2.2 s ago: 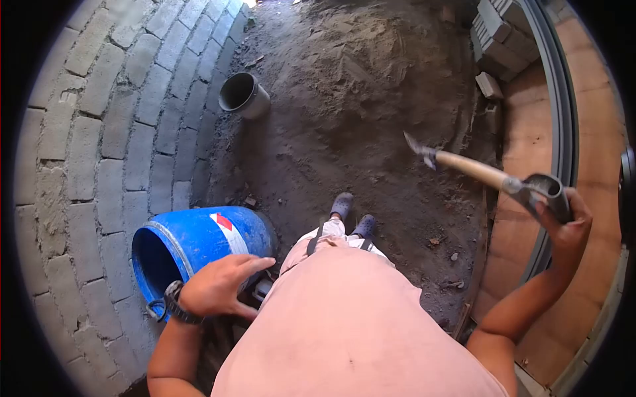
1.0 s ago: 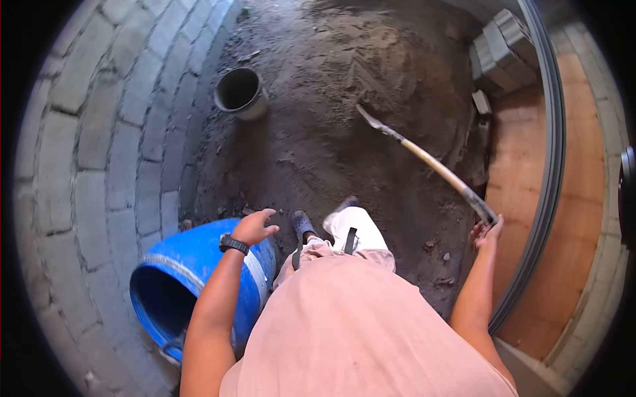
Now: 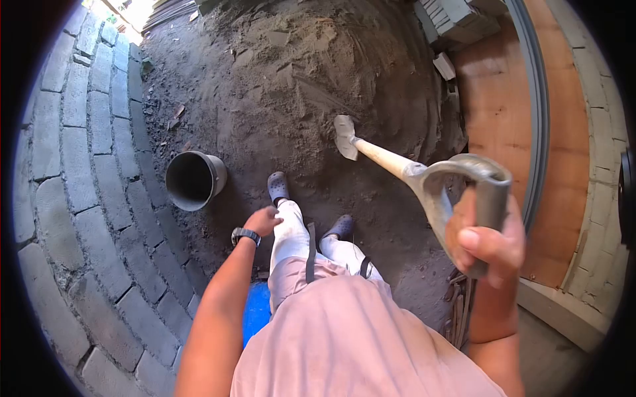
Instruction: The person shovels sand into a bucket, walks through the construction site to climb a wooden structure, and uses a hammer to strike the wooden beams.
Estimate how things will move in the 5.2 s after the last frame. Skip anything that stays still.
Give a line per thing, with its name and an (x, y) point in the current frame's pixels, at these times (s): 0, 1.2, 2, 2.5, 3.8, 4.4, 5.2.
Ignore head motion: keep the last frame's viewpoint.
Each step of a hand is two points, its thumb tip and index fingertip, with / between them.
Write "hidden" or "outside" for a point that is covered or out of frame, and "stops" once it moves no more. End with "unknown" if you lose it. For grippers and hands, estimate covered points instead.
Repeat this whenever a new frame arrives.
shovel with light wooden shaft and gray D-grip: (383, 159) (394, 235) (368, 183) (318, 186) (406, 235) (379, 173) (264, 211)
left hand: (280, 218)/(277, 213) (404, 226)/(404, 228) (370, 160)/(368, 162) (308, 165)/(307, 168) (416, 223)/(416, 224) (383, 154)/(382, 155) (244, 197)/(237, 203)
right hand: (470, 230)/(471, 226) (460, 316)/(452, 319) (431, 266)/(426, 269) (432, 226)/(424, 233) (461, 309)/(454, 314) (436, 257)/(431, 259) (367, 215)/(370, 230)

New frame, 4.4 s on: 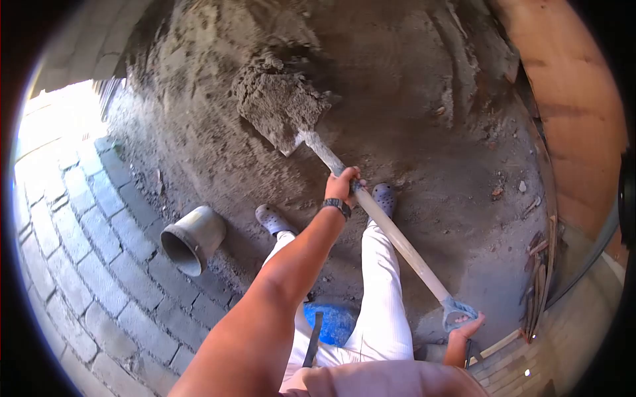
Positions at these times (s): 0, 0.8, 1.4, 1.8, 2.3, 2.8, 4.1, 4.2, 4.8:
shovel with light wooden shaft and gray D-grip: (364, 198) (230, 290) (345, 245) (415, 229) (351, 215) (238, 282) (378, 225) (349, 211) (275, 260)
left hand: (356, 165)/(354, 168) (210, 277)/(210, 282) (329, 216)/(331, 219) (412, 212)/(412, 213) (337, 186)/(336, 185) (218, 264)/(219, 268) (374, 210)/(375, 214) (334, 186)/(334, 190) (257, 244)/(258, 245)
right hand: (483, 311)/(473, 315) (353, 279)/(364, 296) (488, 316)/(481, 317) (510, 326)/(502, 326) (486, 306)/(475, 311) (410, 292)/(403, 301) (504, 302)/(498, 304) (480, 274)/(474, 276) (455, 308)/(446, 312)

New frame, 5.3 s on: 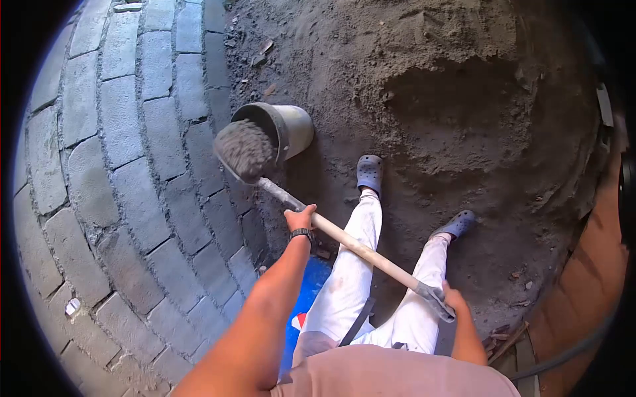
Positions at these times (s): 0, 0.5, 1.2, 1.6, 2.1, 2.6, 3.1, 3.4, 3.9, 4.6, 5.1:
shovel with light wooden shaft and gray D-grip: (326, 226) (461, 228) (499, 236) (464, 223) (347, 233) (393, 227) (490, 301) (480, 236) (457, 236) (331, 224) (435, 235)
left hand: (314, 204)/(300, 207) (470, 191)/(465, 194) (510, 215)/(508, 215) (479, 199)/(474, 198) (335, 207)/(330, 209) (380, 187)/(374, 191) (505, 302)/(504, 304) (491, 220)/(489, 222) (469, 215)/(465, 215) (320, 202)/(305, 205) (441, 216)/(437, 217)
right hand: (446, 279)/(445, 291) (500, 321)/(493, 321) (502, 333)/(497, 330) (497, 329)/(489, 328) (483, 293)/(469, 298) (491, 287)/(484, 295) outside (495, 335)/(489, 334) (503, 336)/(496, 335) (437, 279)/(442, 290) (510, 320)/(500, 325)

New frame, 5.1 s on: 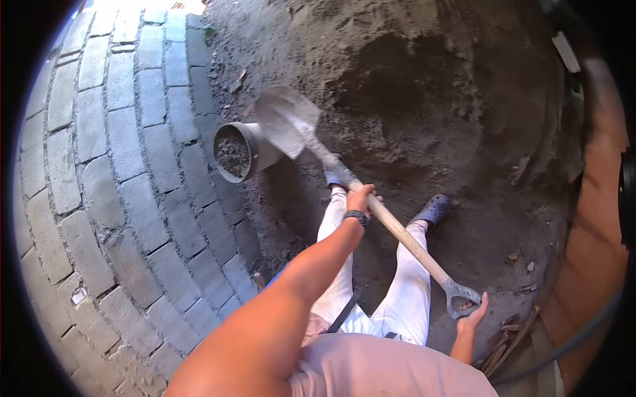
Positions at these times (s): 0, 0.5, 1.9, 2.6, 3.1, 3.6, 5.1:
shovel with light wooden shaft and gray D-grip: (372, 202) (443, 274) hidden outside outside outside (190, 292)
left hand: (372, 184)/(370, 186) (456, 265)/(451, 263) (186, 272)/(194, 252) (271, 366)/(271, 364) (280, 386)/(282, 376) (244, 372)/(242, 367) (235, 388)/(243, 388)
right hand: (487, 291)/(476, 297) (491, 373)/(481, 373) unknown

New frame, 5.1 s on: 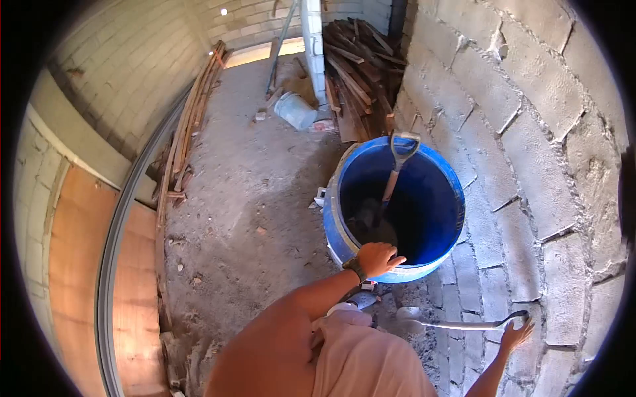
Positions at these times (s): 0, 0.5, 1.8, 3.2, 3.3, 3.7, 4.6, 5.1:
left hand: (401, 257)/(391, 254) (308, 332)/(304, 321) (239, 300)/(240, 298) outside outside unknown
right hand: (517, 321)/(533, 314) (384, 375)/(392, 369) outside outside outside unknown

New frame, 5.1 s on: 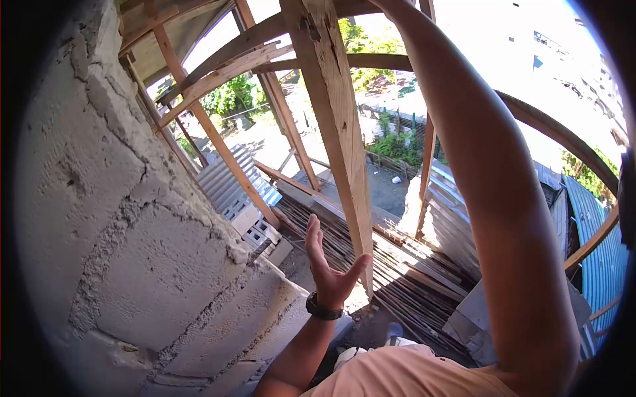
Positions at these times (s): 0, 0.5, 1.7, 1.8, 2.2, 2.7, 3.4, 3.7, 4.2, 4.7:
left hand: (367, 254)/(317, 221) (360, 198)/(345, 170) (354, 179)/(363, 177) (354, 178)/(362, 176) (353, 177)/(358, 179) (352, 178)/(362, 170) (337, 184)/(349, 180) (335, 188)/(343, 181) (339, 183)/(346, 183) (337, 189)/(340, 184)
right hand: outside outside outside outside outside outside (471, 96)/(459, 100) (433, 200)/(435, 202) (446, 222)/(449, 226) (441, 221)/(442, 224)

